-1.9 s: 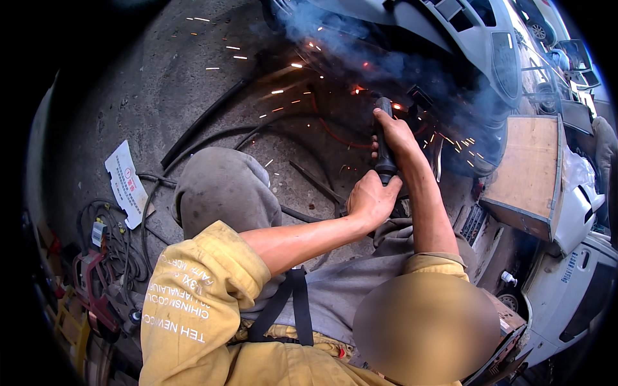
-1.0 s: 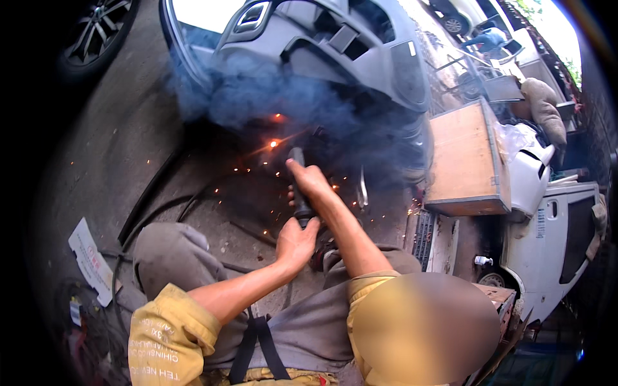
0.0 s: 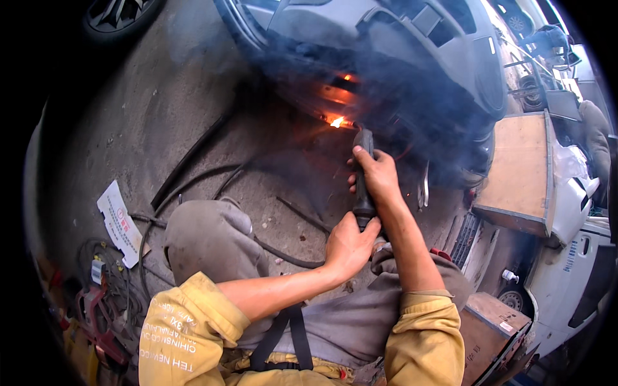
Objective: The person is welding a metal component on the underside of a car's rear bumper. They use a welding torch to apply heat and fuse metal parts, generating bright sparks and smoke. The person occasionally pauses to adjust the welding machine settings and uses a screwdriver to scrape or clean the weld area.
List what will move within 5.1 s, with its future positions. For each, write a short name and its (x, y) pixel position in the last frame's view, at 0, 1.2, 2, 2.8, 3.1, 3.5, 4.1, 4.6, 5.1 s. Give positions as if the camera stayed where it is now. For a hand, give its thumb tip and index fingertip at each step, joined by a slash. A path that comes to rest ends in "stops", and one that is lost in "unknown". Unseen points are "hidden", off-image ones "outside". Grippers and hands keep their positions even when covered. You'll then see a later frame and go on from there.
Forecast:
black MIG welding torch: (363, 172) (364, 190) (368, 202) (354, 220) (355, 228) (362, 234) (356, 224) (353, 184) (341, 181)
left hand: (377, 218)/(363, 227) (369, 252)/(356, 251) (361, 248)/(347, 249) (344, 263)/(325, 260) (342, 267)/(324, 261) (348, 270)/(331, 262) (344, 275)/(323, 269) (347, 233)/(328, 236) (344, 229)/(329, 234)
right hand: (355, 146)/(355, 157) (364, 170)/(358, 179) (370, 181)/(364, 187) (358, 198)/(352, 199) (359, 210)/(354, 212) (368, 220)/(365, 221) (356, 211)/(357, 208) (347, 169)/(346, 170) (337, 166)/(339, 168)

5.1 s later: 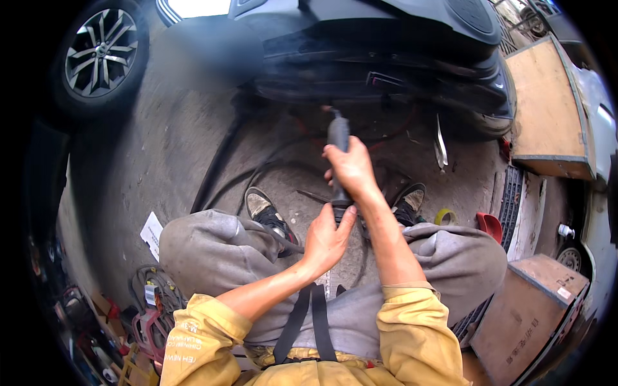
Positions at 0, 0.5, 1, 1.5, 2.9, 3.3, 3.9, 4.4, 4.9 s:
black MIG welding torch: (339, 159) (369, 155) (364, 150) (366, 139) (366, 138) stops
left hand: (352, 208)/(340, 216) (374, 200)/(357, 208) (375, 190)/(357, 203) (381, 170)/(372, 195) (384, 170)/(374, 193) stops
right hand: (330, 145)/(336, 146) (360, 137)/(365, 139) (353, 135)/(358, 140) (360, 125)/(359, 128) (354, 123)/(361, 126) (357, 122)/(362, 127) stops

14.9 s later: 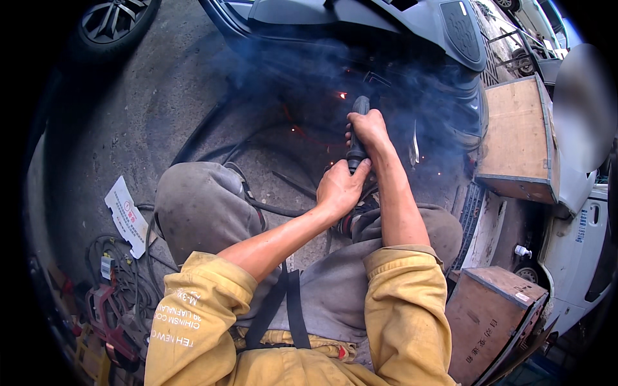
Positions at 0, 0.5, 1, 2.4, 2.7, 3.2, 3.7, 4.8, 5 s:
black MIG welding torch: (358, 131) (360, 131) (357, 152) (362, 194) (380, 217) (359, 177) (365, 188) (377, 188) (397, 183)
left hand: (367, 160)/(352, 177) (369, 161)/(353, 178) (360, 186)/(340, 194) (350, 224)/(329, 215) (198, 17)/(194, 28) (330, 45)/(310, 45) (313, 15)/(294, 21) (498, 110)/(495, 101) (448, 239)/(439, 232)
right hand: (349, 115)/(351, 123) (354, 117)/(353, 123) (351, 132)/(351, 141) (362, 176)/(363, 177) (386, 204)/(385, 208) (351, 172)/(349, 174) (359, 180)/(359, 183) (376, 181)/(377, 173) (386, 184)/(389, 177)

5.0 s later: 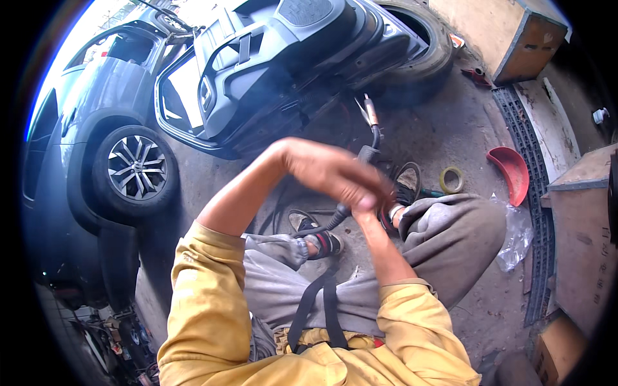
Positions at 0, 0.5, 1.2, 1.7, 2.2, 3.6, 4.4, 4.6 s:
black MIG welding torch: (364, 162) (370, 176) (448, 123) (395, 111) (400, 101) (386, 91) (395, 96) (398, 94)
left hand: (360, 183)/(378, 180) (124, 209)/(132, 216) (411, 234)/(419, 200) (395, 149)/(387, 154) (400, 135)/(389, 148) (382, 119)/(386, 139) (392, 119)/(389, 142) (391, 118)/(388, 140)
right hand: (351, 171)/(355, 163) (363, 167)/(368, 162) (441, 102)/(442, 110) (386, 96)/(390, 100) (392, 85)/(396, 92) (380, 74)/(385, 87) (395, 69)/(396, 87) (398, 66)/(399, 85)

